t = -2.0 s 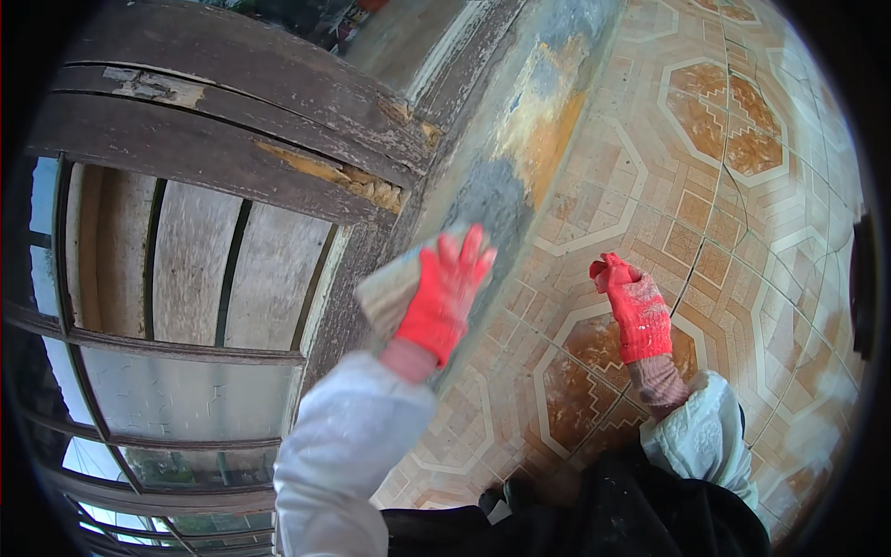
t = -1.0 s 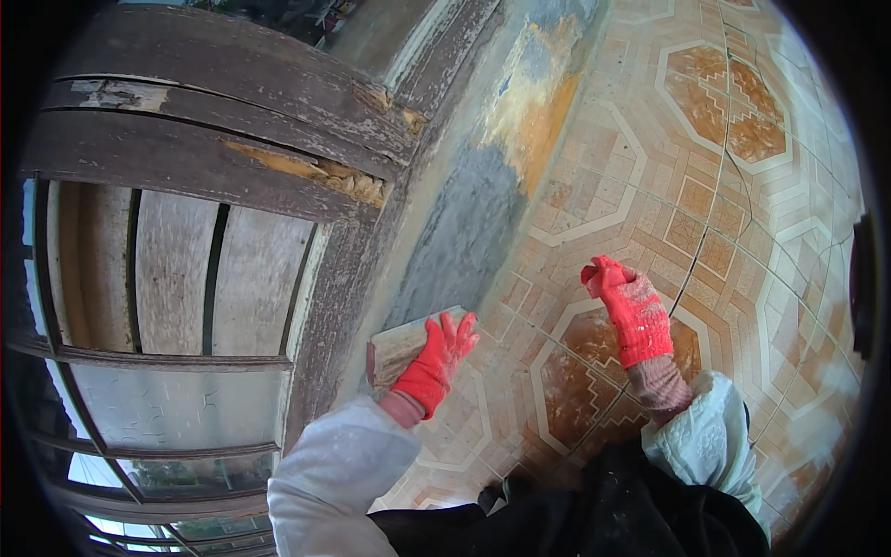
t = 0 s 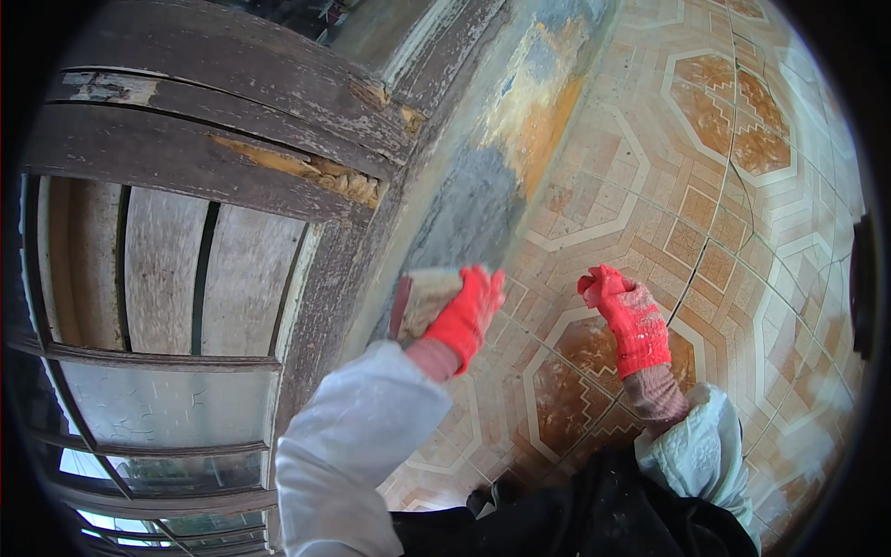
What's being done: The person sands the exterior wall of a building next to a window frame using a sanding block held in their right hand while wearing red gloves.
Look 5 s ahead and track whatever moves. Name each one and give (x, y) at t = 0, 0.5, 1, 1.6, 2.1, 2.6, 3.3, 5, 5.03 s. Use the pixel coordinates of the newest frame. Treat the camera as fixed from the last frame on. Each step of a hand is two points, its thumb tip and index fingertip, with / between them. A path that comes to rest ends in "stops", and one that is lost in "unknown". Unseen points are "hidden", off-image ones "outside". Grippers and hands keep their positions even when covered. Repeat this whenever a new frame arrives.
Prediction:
wooden sanding block with red sandpaper: (436, 298) (445, 295) (399, 301) (431, 301) (471, 268) (404, 350) (413, 317) (414, 376) (414, 376)
left hand: (485, 309)/(501, 291) (495, 298)/(514, 273) (461, 290)/(470, 250) (484, 292)/(495, 255) (508, 262)/(521, 226) (430, 343)/(437, 311) (445, 310)/(445, 274) (452, 370)/(446, 352) (440, 379)/(430, 362)
right hand: (608, 273)/(593, 284) (609, 287)/(601, 286) (616, 265)/(606, 282) (625, 273)/(616, 276) (610, 274)/(606, 280) (595, 281)/(596, 273) (603, 285)/(604, 270) (449, 411)/(451, 378) (441, 410)/(446, 378)

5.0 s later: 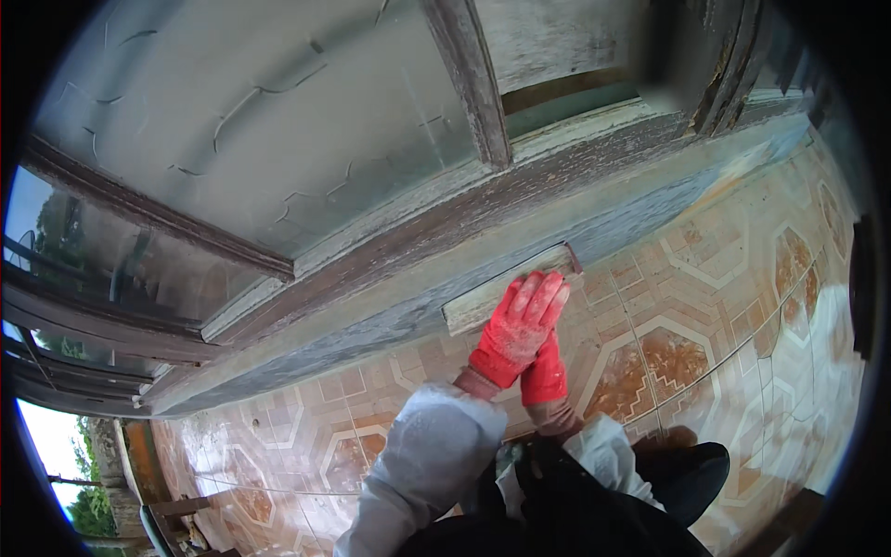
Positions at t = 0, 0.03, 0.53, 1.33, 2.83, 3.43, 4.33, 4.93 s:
wooden sanding block with red sandpaper: (507, 290) (510, 290) (688, 212) (623, 237) (675, 198) (646, 222) (450, 317) (440, 318)
left hand: (558, 306)/(575, 285) (544, 308)/(556, 285) (403, 369)/(372, 337) (419, 381)/(396, 344) (394, 404)/(353, 373) (323, 454)/(276, 427) (383, 451)/(335, 424) (378, 443)/(328, 415)
right hand: (530, 345)/(542, 313) (522, 340)/(532, 310) (684, 203)/(666, 199) (623, 242)/(631, 242) (656, 200)/(677, 193) (616, 216)/(645, 217) (461, 310)/(487, 300) (457, 312)/(472, 303)

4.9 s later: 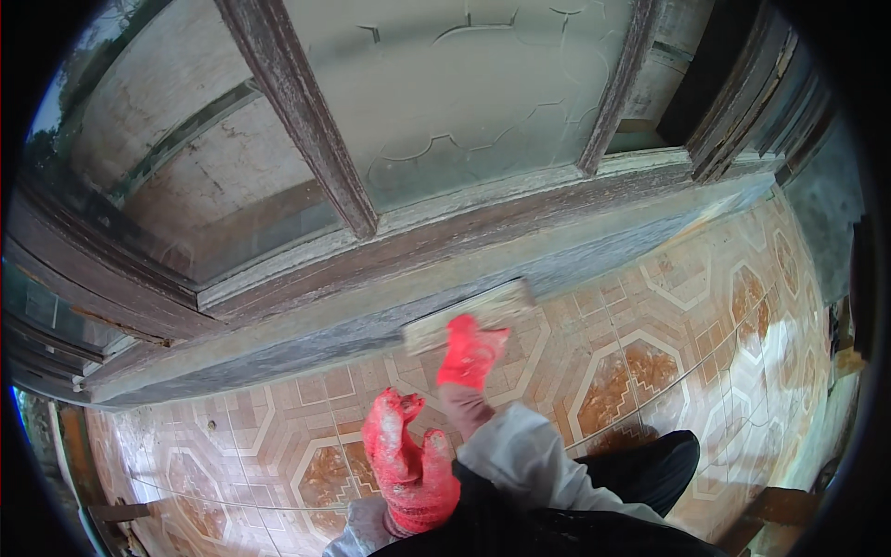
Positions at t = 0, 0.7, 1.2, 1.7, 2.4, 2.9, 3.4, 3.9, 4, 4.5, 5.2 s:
wooden sanding block with red sandpaper: (466, 316) (596, 272) (515, 306) (488, 318) (554, 291) (526, 301) (479, 320) (488, 314) (501, 312) (533, 295) (595, 256)
left hand: (430, 437)/(386, 403) (445, 308)/(441, 275) (446, 313)/(447, 284) (458, 317)/(454, 282) (450, 316)/(451, 283) (441, 315)/(440, 282) (440, 317)/(439, 285) (431, 314)/(430, 283) (438, 317)/(437, 286) (431, 316)/(425, 286) (417, 313)/(414, 288)
right hand: (486, 311)/(499, 304) (597, 270)/(597, 265) (518, 303)/(539, 294) (508, 309)/(520, 301) (553, 292)/(554, 292) (525, 299)/(542, 292) (484, 320)/(516, 301) (492, 311)/(527, 295) (509, 308)/(537, 294) (549, 291)/(564, 287) (579, 258)/(637, 233)

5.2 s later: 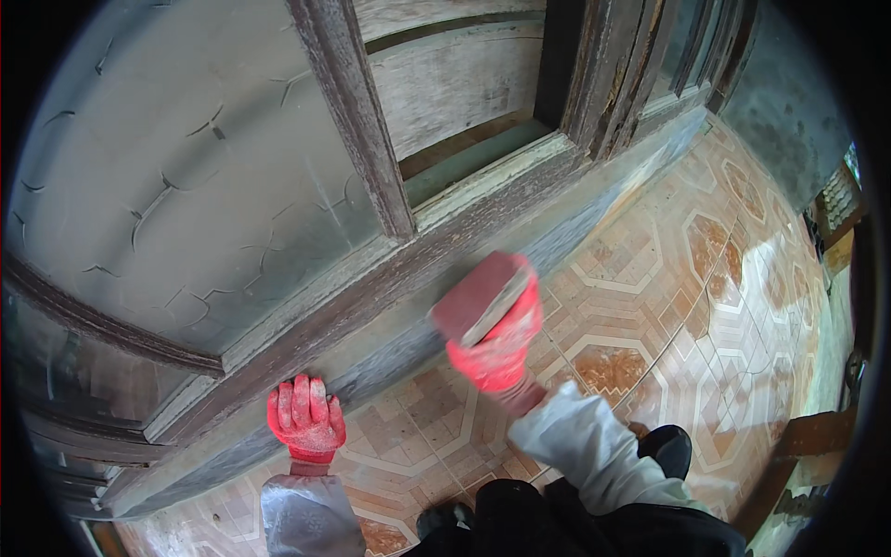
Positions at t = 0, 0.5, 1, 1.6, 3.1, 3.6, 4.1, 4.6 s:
wooden sanding block with red sandpaper: (480, 298) (448, 318) (531, 262) (506, 281) (596, 229) (633, 205) (577, 232) (540, 264)
left hand: (326, 398)/(311, 380) (328, 397)/(312, 378) (328, 396)/(311, 377) (329, 396)/(313, 377) (343, 394)/(328, 374) (342, 396)/(324, 375) (448, 497)/(457, 477) (434, 502)/(442, 485)
right hand: (464, 304)/(525, 255) (472, 297)/(523, 259) (530, 262)/(570, 239) (524, 267)/(560, 251) (589, 230)/(600, 224) (607, 207)/(631, 201) (571, 236)/(595, 222) (548, 261)/(562, 249)

